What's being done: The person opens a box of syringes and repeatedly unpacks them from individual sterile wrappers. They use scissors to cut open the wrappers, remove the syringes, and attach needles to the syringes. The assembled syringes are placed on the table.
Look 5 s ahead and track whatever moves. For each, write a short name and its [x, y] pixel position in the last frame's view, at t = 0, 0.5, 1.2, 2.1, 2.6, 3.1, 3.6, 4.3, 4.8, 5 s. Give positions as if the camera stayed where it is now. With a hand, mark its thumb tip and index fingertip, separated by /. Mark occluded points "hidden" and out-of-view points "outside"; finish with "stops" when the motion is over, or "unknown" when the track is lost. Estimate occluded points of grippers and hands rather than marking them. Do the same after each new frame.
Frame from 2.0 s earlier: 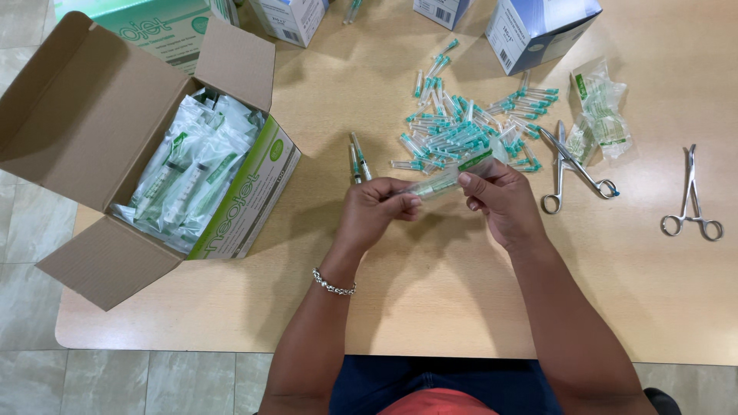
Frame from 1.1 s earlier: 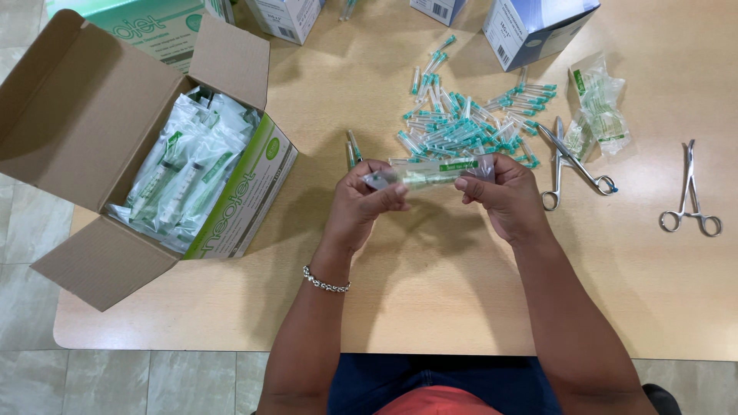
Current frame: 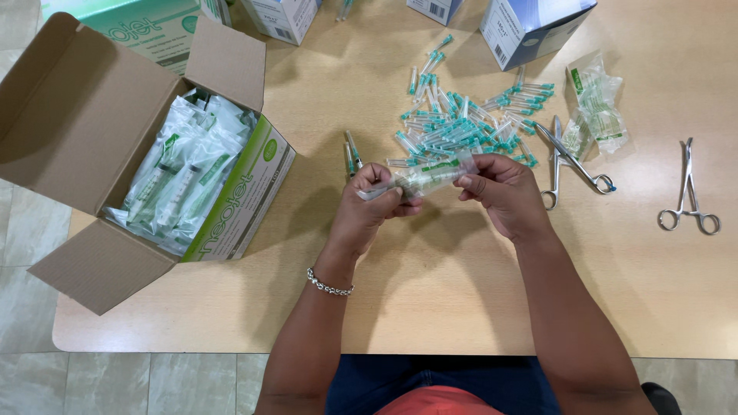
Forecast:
clear and green syringe wrapper: [420, 178] [368, 163] [463, 142] [660, 137] stops
plastic syringe: [431, 180] [468, 159] [495, 206] [431, 188] [404, 168] [416, 174] [416, 176] [416, 181] [336, 160] [342, 157]
capped needle with teal hub: hidden hidden hidden hidden hidden [450, 160] [443, 165] [440, 175] [335, 143] [340, 141]
left hand: [402, 187]/[393, 181] [364, 166]/[360, 160] [406, 186]/[396, 165] [420, 201]/[420, 209] [394, 179]/[400, 159] [401, 182]/[413, 167] [403, 184]/[413, 170] [411, 184]/[415, 173] [337, 175]/[321, 181] [340, 166]/[324, 171]
right hand: [456, 177]/[463, 168] [490, 160]/[489, 154] [498, 170]/[495, 171] [454, 169]/[454, 165] [446, 168]/[443, 157] [450, 161]/[464, 145] [442, 163]/[451, 156] [443, 171]/[442, 171] [445, 160]/[438, 155] [449, 160]/[442, 158]

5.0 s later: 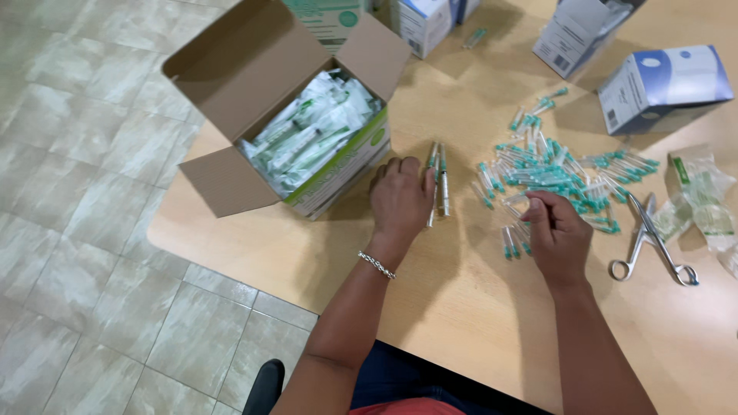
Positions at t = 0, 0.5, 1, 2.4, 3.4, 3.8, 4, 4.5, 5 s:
clear and green syringe wrapper: hidden hidden [325, 121] [522, 177] [524, 174] [522, 173] [513, 170] [489, 158] [494, 170]
plastic syringe: hidden hidden [317, 127] [497, 187] [499, 184] [498, 184] [489, 180] [469, 166] [474, 176]
steel scissors: [648, 235] [648, 235] [648, 235] [652, 237] outside outside outside [553, 222] [538, 212]
left hand: [433, 171]/[415, 170] [314, 138]/[305, 131] [312, 133]/[304, 122] [492, 201]/[492, 198] [492, 198]/[492, 197] [492, 199]/[490, 196] [483, 193]/[484, 189] [464, 177]/[463, 168] [467, 187]/[468, 176]
right hand: [537, 198]/[530, 194] [542, 196]/[534, 192] [542, 197]/[534, 193] [634, 273]/[659, 271] outside outside [671, 194]/[676, 206] [527, 245]/[531, 234] [522, 257]/[524, 253]

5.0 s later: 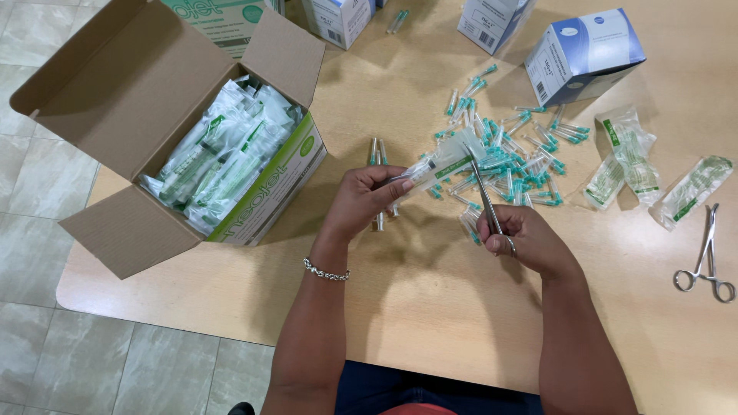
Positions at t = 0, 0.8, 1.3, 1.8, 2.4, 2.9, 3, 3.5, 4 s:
clear and green syringe wrapper: [438, 163] [425, 131] [454, 145] [497, 179] [505, 202] [474, 205] [463, 212] [459, 224] [425, 165]
plastic syringe: [419, 172] [412, 145] [434, 157] [481, 193] [495, 211] [472, 205] [465, 214] [464, 226] [505, 207]
steel scissors: [487, 202] [605, 211] [568, 208] [577, 208] stops
left hand: [414, 185]/[413, 173] [406, 178]/[405, 150] [415, 184]/[418, 170] [464, 225]/[459, 194] [461, 233]/[450, 223] [447, 203]/[444, 198] [450, 211]/[448, 204] [456, 225]/[448, 218] [385, 164]/[374, 162]
right hand: [480, 246]/[481, 239] [577, 251]/[622, 232] [562, 228]/[586, 210] [454, 217]/[457, 209] [514, 186]/[522, 189] [492, 214]/[503, 201] [479, 227]/[484, 211] [469, 234]/[471, 225] [515, 214]/[505, 197]

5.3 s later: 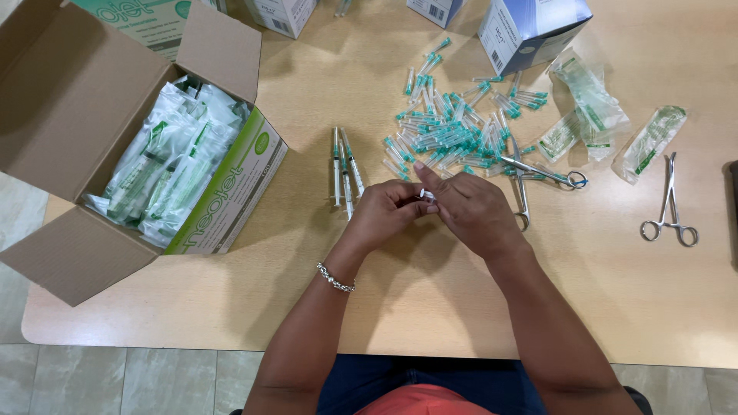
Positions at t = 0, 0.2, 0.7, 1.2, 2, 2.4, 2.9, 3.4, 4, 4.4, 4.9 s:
plastic syringe: [426, 195] [436, 201] [381, 152] [394, 163] [417, 185] [432, 184] [324, 150] [327, 165] stops
capped needle with teal hub: hidden hidden [436, 203] [453, 177] [454, 178] [459, 177] [329, 126] [329, 133] stops
clear and green syringe wrapper: hidden hidden hidden hidden hidden hidden hidden [202, 151] [313, 121] [182, 103] [391, 152]
plastic syringe: hidden hidden hidden hidden hidden hidden hidden hidden [305, 146] [176, 116] [380, 174]
left hand: [433, 207]/[430, 189] [442, 212]/[436, 186] [370, 165]/[369, 155] [392, 175]/[402, 156] [419, 189]/[427, 177] [428, 190]/[432, 179] [325, 157]/[319, 161] [213, 171]/[184, 169] [284, 140]/[272, 142] [172, 120]/[149, 120] [364, 174]/[362, 171]
right hand: [439, 191]/[419, 167] [434, 204]/[434, 155] [437, 213]/[448, 207] [458, 187]/[458, 177] [456, 177]/[457, 172] [463, 174]/[458, 170] [480, 152]/[477, 143] [488, 149]/[485, 142] [479, 155]/[473, 148] [457, 164]/[452, 159] [448, 192]/[450, 139]

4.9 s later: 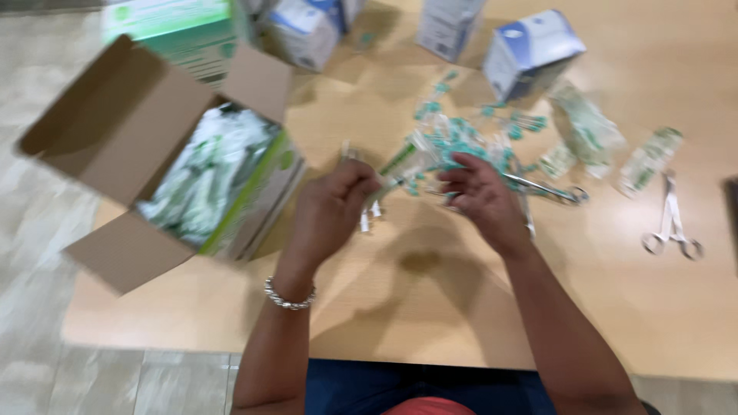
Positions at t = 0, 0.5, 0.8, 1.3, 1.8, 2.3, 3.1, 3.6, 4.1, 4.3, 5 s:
clear and green syringe wrapper: [402, 165] [440, 167] [434, 160] [423, 161] [421, 165] [419, 163] [394, 162] [389, 150] [426, 168] [450, 180] [452, 201]
plastic syringe: [392, 184] [427, 185] [423, 179] [421, 187] [422, 191] [412, 185] [388, 180] [382, 170] [419, 184] [446, 196] [453, 208]
steel scissors: [533, 189] [533, 189] [536, 189] [519, 150] [403, 187] [429, 199] [451, 190] [578, 155] [592, 180] stops
left hand: [378, 184]/[376, 181] [415, 202]/[410, 192] [412, 196]/[405, 194] [418, 195]/[426, 185] [419, 192]/[423, 184] [404, 189]/[404, 184] [380, 191]/[377, 188] [372, 183]/[371, 181] [402, 204]/[405, 200] [422, 215]/[423, 211] [418, 218]/[421, 217]
right hand: [455, 202]/[456, 156] [520, 188]/[527, 167] [573, 207]/[566, 192] [548, 178]/[534, 171] [432, 221]/[436, 194] [432, 232]/[443, 201] [458, 222]/[455, 221] [558, 182]/[581, 171] [522, 182]/[527, 166] [425, 221]/[435, 214] [470, 194]/[474, 188]

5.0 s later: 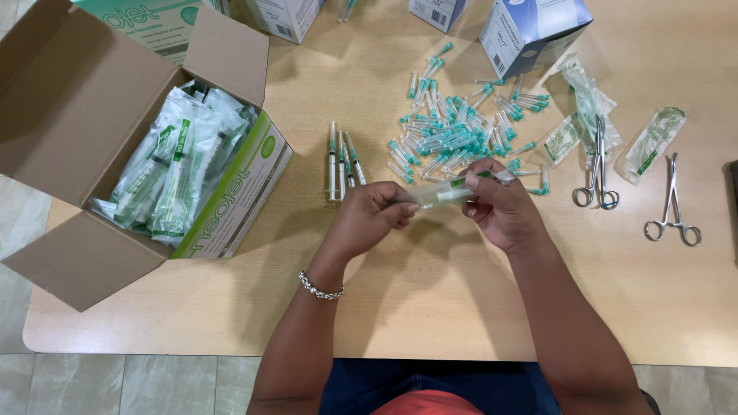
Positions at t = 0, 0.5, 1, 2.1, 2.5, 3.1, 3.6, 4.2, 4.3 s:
clear and green syringe wrapper: [450, 189] [438, 184] [414, 124] [625, 133] stops
plastic syringe: [450, 196] [450, 187] [483, 221] [612, 179] [514, 211] [453, 202] [425, 176] [423, 193] [423, 193]
capped needle with teal hub: hidden hidden hidden [403, 175] [404, 179] [458, 224] [499, 165] [460, 186] [458, 186]
left hand: [413, 208]/[415, 206] [397, 206]/[399, 202] [404, 172]/[407, 182] [389, 181]/[400, 171] [396, 181]/[398, 179] [454, 224]/[460, 225] [420, 196]/[430, 191] stops
right hand: [468, 181]/[472, 174] [471, 180]/[475, 175] [466, 179]/[450, 179] [609, 137]/[590, 149] [499, 178]/[500, 164] [467, 174]/[453, 171] [502, 168]/[494, 161] [472, 182]/[471, 179] [472, 181]/[469, 179]

